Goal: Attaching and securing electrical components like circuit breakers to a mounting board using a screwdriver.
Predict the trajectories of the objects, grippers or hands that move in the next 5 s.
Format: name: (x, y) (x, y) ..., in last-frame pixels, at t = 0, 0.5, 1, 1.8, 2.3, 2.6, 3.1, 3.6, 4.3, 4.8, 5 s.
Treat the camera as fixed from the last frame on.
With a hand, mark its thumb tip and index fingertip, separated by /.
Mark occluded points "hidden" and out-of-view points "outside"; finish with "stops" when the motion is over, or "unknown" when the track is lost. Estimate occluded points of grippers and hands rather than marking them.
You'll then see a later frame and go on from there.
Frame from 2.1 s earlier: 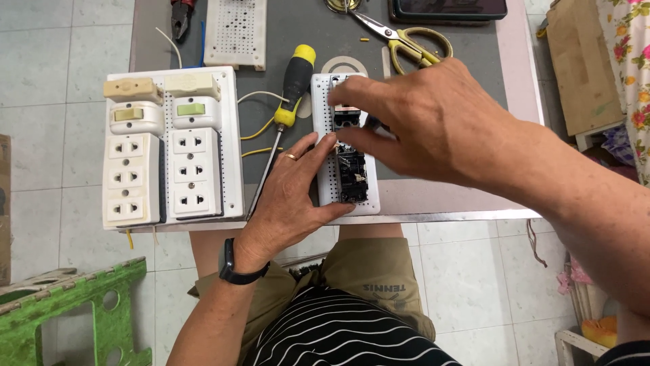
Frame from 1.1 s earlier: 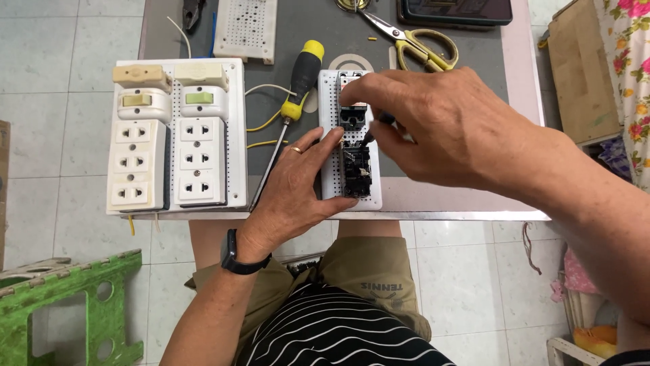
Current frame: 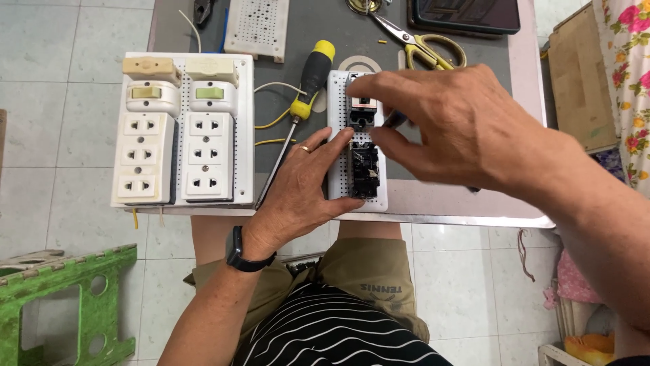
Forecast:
blue and black screwdriver: (394, 120) (391, 119) (398, 114) (400, 107) (398, 112) (398, 114) (395, 113) (399, 115) (403, 120) stops
right hand: (372, 128)/(354, 87) (386, 118)/(352, 92) (362, 120)/(369, 87) (381, 96)/(372, 92) (365, 104)/(371, 94) (374, 104)/(370, 95) (372, 119)/(360, 83) (385, 107)/(373, 97) (384, 110)/(377, 98) (386, 125)/(367, 89) (377, 115)/(377, 98)

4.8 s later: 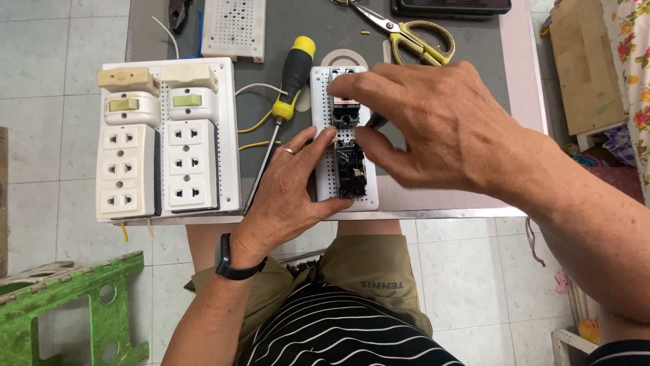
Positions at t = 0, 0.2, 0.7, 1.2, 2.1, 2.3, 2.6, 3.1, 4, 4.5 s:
blue and black screwdriver: (377, 120) (381, 118) (376, 117) (376, 113) (402, 77) (399, 75) (387, 82) (387, 76) (373, 84) (391, 77)
left hand: (350, 203)/(331, 129) (349, 203)/(331, 128) (349, 203)/(331, 128) (351, 202)/(332, 127) (352, 207)/(336, 136) (352, 201)/(331, 130) (347, 132)/(323, 60) (349, 126)/(345, 63) (352, 126)/(349, 67) (360, 127)/(348, 65)
right hand: (362, 124)/(339, 87) (353, 114)/(350, 96) (367, 114)/(338, 90) (369, 112)/(351, 95) (379, 61)/(373, 47) (373, 64)/(368, 48) (381, 78)/(353, 50) (351, 79)/(365, 49) (360, 90)/(335, 56) (365, 77)/(366, 54)

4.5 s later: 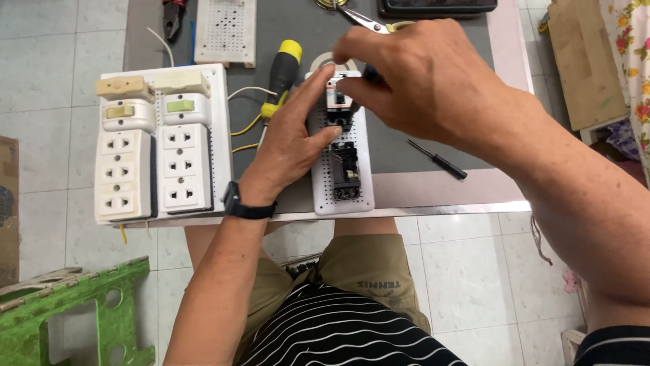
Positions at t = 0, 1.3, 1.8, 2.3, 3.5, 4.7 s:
blue and black screwdriver: (369, 76) (376, 79) (362, 85) (368, 83) (369, 83) (368, 89)
right hand: (344, 77)/(344, 55) (344, 84)/(382, 66) (337, 93)/(330, 57) (335, 86)/(333, 69) (365, 85)/(323, 49) (370, 89)/(329, 65)

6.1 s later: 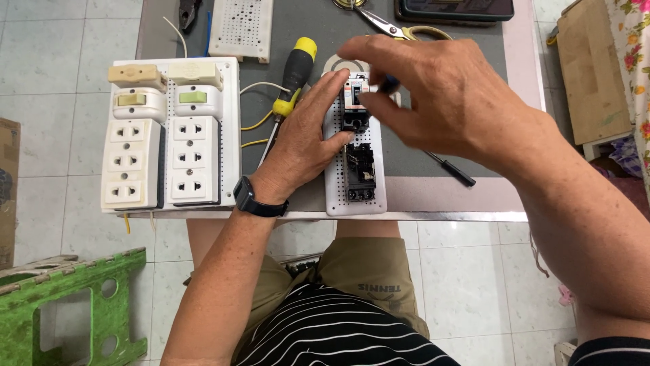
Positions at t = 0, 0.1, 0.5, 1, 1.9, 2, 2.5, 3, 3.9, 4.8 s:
right hand: (367, 90)/(342, 52) (386, 93)/(339, 55) (376, 83)/(348, 61) (371, 94)/(343, 54) (365, 80)/(354, 68) (374, 79)/(354, 65) (389, 88)/(351, 55) (358, 88)/(343, 58) (364, 79)/(360, 50) (357, 80)/(351, 47)

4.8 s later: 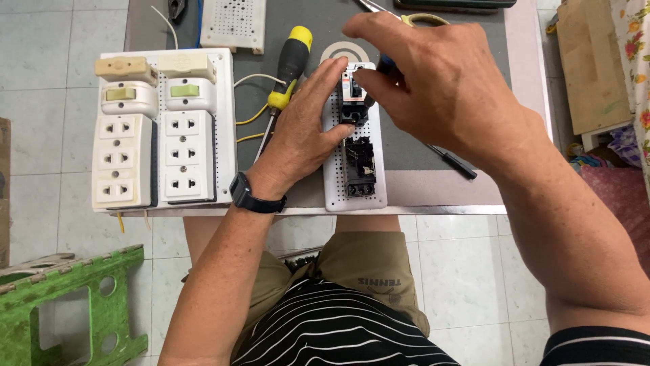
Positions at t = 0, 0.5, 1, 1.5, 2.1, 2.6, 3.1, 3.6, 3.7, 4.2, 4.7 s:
blue and black screwdriver: (385, 68) (398, 66) (388, 72) (359, 70) (363, 74) (372, 70) (359, 77) (356, 83) (359, 76) (355, 82) (364, 72)
right hand: (357, 68)/(351, 33) (373, 56)/(371, 10) (361, 65)/(362, 26) (345, 63)/(327, 55) (363, 71)/(332, 56) (347, 53)/(344, 53) (365, 86)/(305, 52) (353, 81)/(307, 71) (334, 68)/(324, 53) (360, 76)/(316, 58) (330, 58)/(378, 61)

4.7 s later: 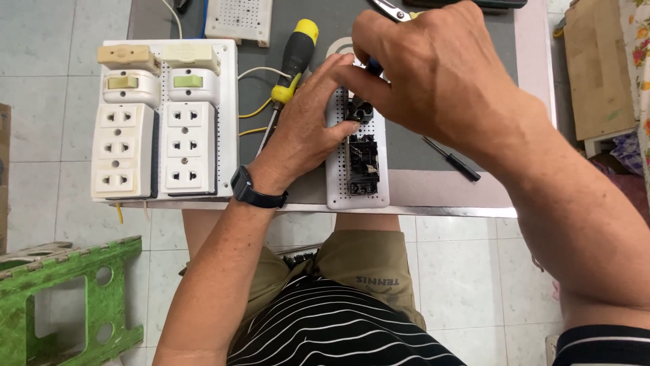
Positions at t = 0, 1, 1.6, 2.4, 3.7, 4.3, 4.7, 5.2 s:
right hand: (339, 53)/(388, 57) (353, 57)/(357, 53) (349, 71)/(328, 48) (361, 72)/(327, 36) (347, 89)/(360, 48) (372, 74)/(364, 67) (358, 71)/(350, 53) (349, 69)/(327, 45)

